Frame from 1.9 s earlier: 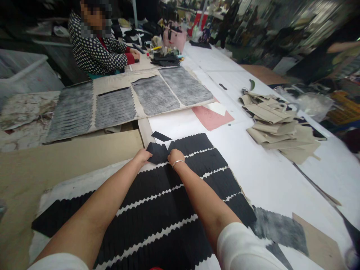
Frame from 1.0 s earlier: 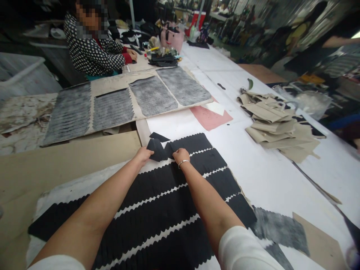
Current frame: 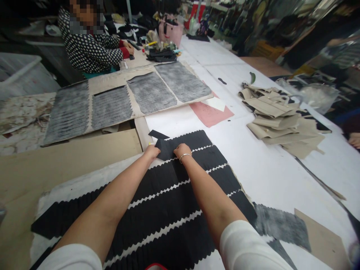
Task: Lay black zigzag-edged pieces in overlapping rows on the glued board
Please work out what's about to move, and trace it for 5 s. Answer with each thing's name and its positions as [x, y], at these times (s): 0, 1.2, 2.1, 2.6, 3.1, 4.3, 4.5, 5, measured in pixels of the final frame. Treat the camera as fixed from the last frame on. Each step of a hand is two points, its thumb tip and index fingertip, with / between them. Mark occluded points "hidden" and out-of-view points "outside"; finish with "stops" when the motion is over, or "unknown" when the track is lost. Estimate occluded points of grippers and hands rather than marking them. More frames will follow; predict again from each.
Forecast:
stack of black fabric strips: [163, 149] [162, 149] [162, 149] [162, 149] [161, 149] [159, 150] [159, 150] [156, 151]
left hand: [162, 152]/[163, 148] [161, 152]/[161, 147] [160, 152]/[161, 147] [161, 152]/[162, 147] [160, 153]/[159, 149] [156, 153]/[156, 149] [157, 153]/[156, 150] [153, 154]/[153, 149]
right hand: [176, 152]/[177, 150] [179, 147]/[179, 148] [176, 150]/[177, 150] [175, 149]/[176, 150] [173, 150]/[174, 149] [170, 149]/[172, 148] stops

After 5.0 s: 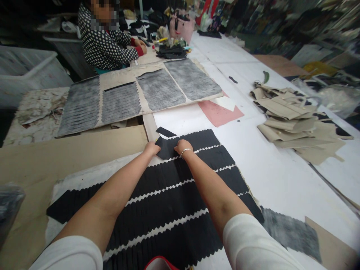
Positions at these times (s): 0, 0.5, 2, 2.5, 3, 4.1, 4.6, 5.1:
stack of black fabric strips: [163, 148] [163, 147] [160, 149] [159, 149] [157, 150] [155, 151] [154, 151] [151, 148]
left hand: [161, 150]/[160, 146] [160, 151]/[160, 146] [157, 152]/[157, 150] [156, 153]/[155, 149] [154, 153]/[153, 150] [152, 155]/[152, 152] [152, 155]/[151, 152] [151, 151]/[151, 147]
right hand: [176, 148]/[178, 147] [172, 149]/[175, 148] [169, 151]/[173, 150] [170, 152]/[173, 149] [170, 152]/[173, 149] [166, 153]/[169, 151] [163, 153]/[167, 151] [156, 149]/[160, 145]

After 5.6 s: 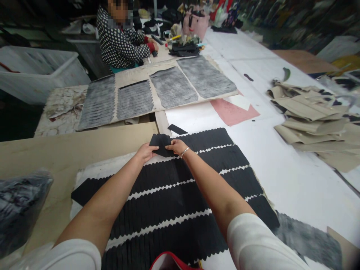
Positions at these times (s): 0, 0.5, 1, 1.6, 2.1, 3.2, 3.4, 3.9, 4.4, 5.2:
left hand: [160, 148]/[160, 144] [160, 150]/[160, 145] [162, 150]/[162, 146] [162, 150]/[162, 146] [163, 150]/[162, 145] [158, 151]/[158, 147] [157, 151]/[158, 148] [155, 152]/[155, 149] [154, 151]/[155, 149] [151, 152]/[151, 150]
right hand: [163, 148]/[171, 146] [169, 147]/[170, 149] [172, 147]/[172, 148] [174, 150]/[175, 149] [175, 150]/[175, 148] [172, 151]/[173, 150] [172, 151]/[173, 150] [173, 151]/[173, 149] [169, 152]/[171, 150] [169, 153]/[170, 150]

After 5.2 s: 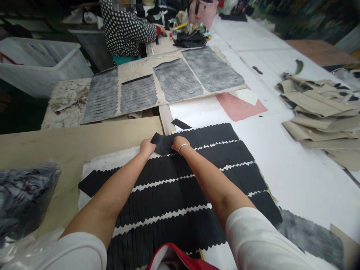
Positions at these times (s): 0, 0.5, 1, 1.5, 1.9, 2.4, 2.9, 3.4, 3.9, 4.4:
stack of black fabric strips: [159, 143] [159, 143] [157, 144] [156, 144] [154, 144] stops
left hand: [155, 146]/[155, 144] [154, 146]/[154, 144] [152, 147]/[152, 145] [152, 147]/[152, 145] [151, 147]/[150, 145] stops
right hand: [173, 147]/[174, 145] [169, 148]/[172, 145] [170, 149]/[172, 145] [167, 148]/[170, 145] [165, 149]/[169, 145] [166, 149]/[169, 145] [162, 150]/[166, 145] stops

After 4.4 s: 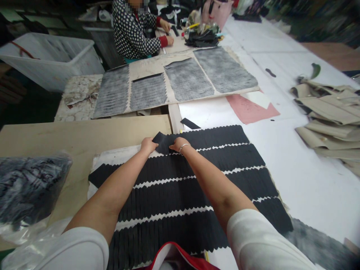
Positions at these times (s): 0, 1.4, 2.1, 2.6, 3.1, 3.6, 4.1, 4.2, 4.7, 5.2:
stack of black fabric strips: [160, 142] [158, 142] [158, 143] [155, 143] [155, 143] [154, 144] stops
left hand: [158, 145]/[157, 142] [155, 146]/[153, 144] [155, 146]/[153, 143] [152, 146]/[150, 144] [152, 146]/[150, 144] [151, 147]/[149, 145] stops
right hand: [170, 147]/[174, 146] [170, 148]/[172, 144] [167, 148]/[171, 146] [167, 149]/[171, 146] [164, 149]/[166, 148] [165, 150]/[167, 147] [165, 150]/[167, 146] [165, 150]/[167, 146] [161, 149]/[164, 147] [161, 151]/[164, 146]

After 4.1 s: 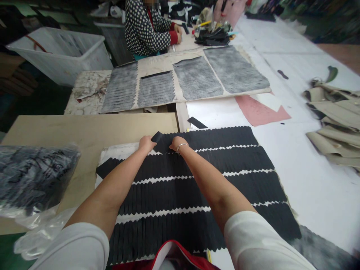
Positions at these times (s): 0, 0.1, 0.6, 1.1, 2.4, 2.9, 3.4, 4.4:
right hand: [171, 148]/[173, 144] [171, 148]/[173, 144] [168, 147]/[170, 145] [167, 148]/[171, 144] [164, 148]/[167, 145] [164, 149]/[167, 145] [164, 148]/[167, 146] [161, 147]/[165, 144]

